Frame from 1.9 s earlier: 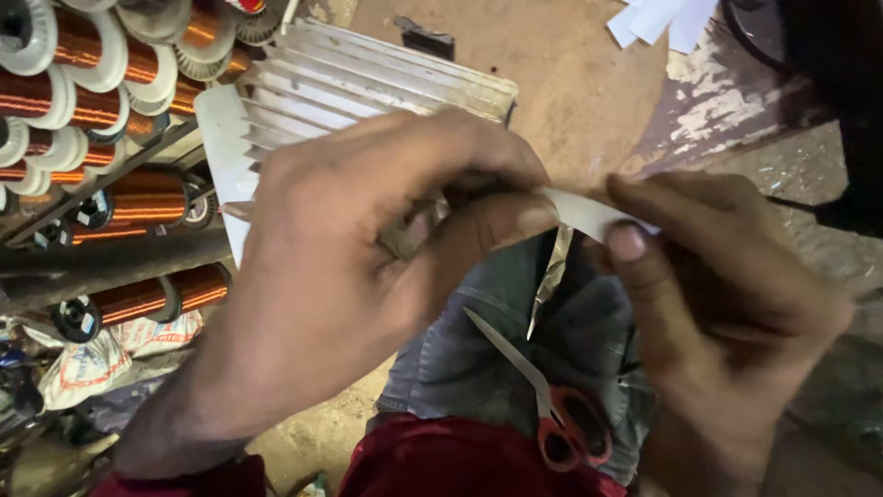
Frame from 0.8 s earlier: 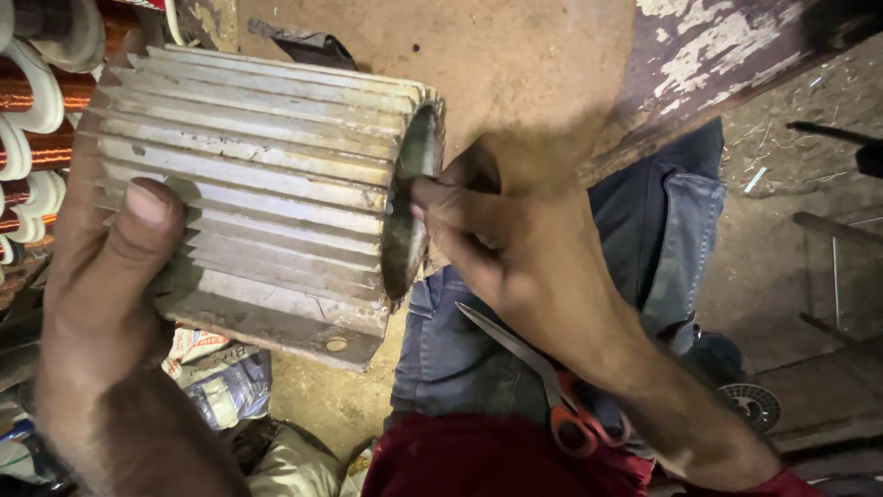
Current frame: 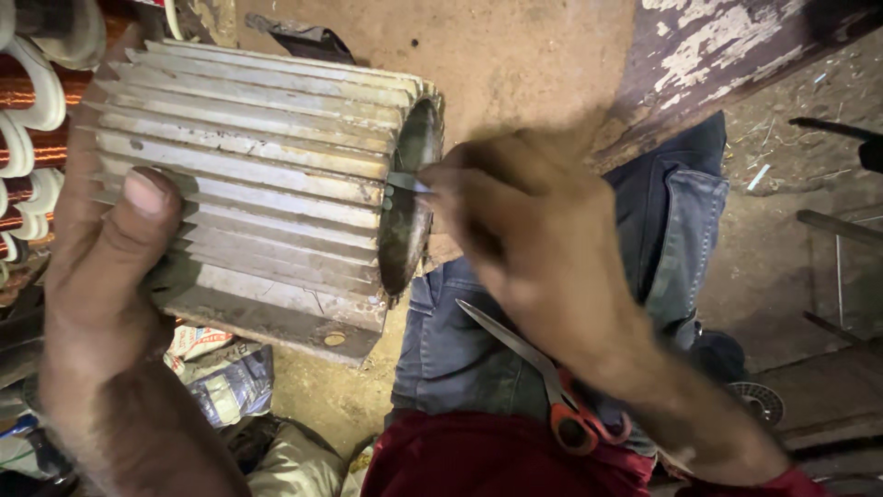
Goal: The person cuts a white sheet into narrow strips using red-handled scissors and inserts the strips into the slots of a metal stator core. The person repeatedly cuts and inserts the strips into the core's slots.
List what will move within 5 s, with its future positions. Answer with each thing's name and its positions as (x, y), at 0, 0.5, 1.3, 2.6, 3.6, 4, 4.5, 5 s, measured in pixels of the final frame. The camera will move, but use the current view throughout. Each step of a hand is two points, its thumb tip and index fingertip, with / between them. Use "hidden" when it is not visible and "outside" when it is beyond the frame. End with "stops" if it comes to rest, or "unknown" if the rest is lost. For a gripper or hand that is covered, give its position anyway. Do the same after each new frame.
finned metal stator housing: (265, 191) (275, 183) (268, 191) (298, 185) (570, 166) (566, 157) (558, 125) (577, 157)
left hand: (160, 186)/(131, 72) (174, 178)/(147, 69) (165, 187)/(129, 58) (167, 193)/(146, 52) (246, 286)/(304, 175) (229, 281)/(280, 161) (214, 258)/(264, 151) (231, 313)/(245, 171)
right hand: (438, 197)/(442, 190) (446, 194)/(437, 178) (464, 220)/(452, 133) (476, 226)/(490, 146) (657, 241)/(715, 183) (667, 247)/(725, 187) (665, 246)/(723, 185) (680, 238)/(731, 171)

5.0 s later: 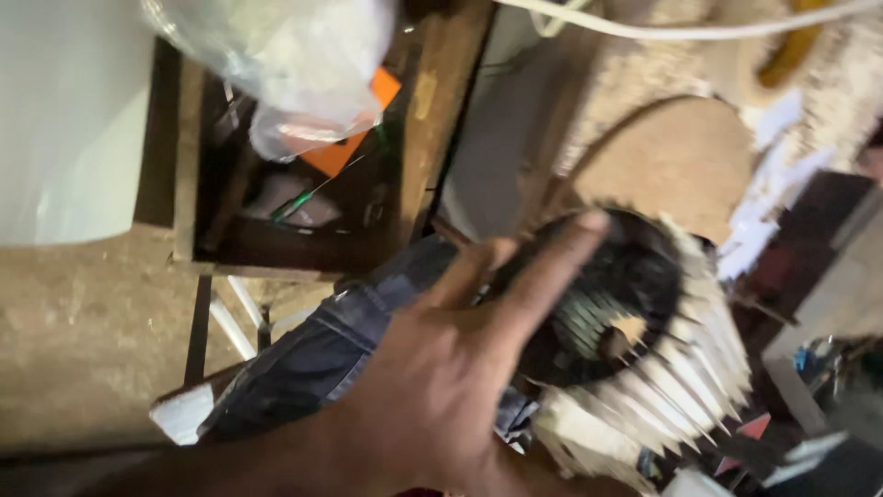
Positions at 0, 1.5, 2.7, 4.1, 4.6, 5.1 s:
finned metal stator housing: (628, 331) (714, 329) (699, 304) (697, 302) (679, 310) (667, 295)
white insulation strip: hidden hidden (661, 454) (703, 364) (730, 384) (740, 384)
left hand: (602, 481)/(549, 232) outside/(875, 309) (656, 496)/(616, 432) (639, 300)/outside (619, 329)/outside (587, 313)/outside
right hand: (594, 379)/(599, 337) outside (648, 459)/(670, 459) (693, 364)/(712, 361) (715, 398)/(739, 377) (716, 398)/(754, 382)

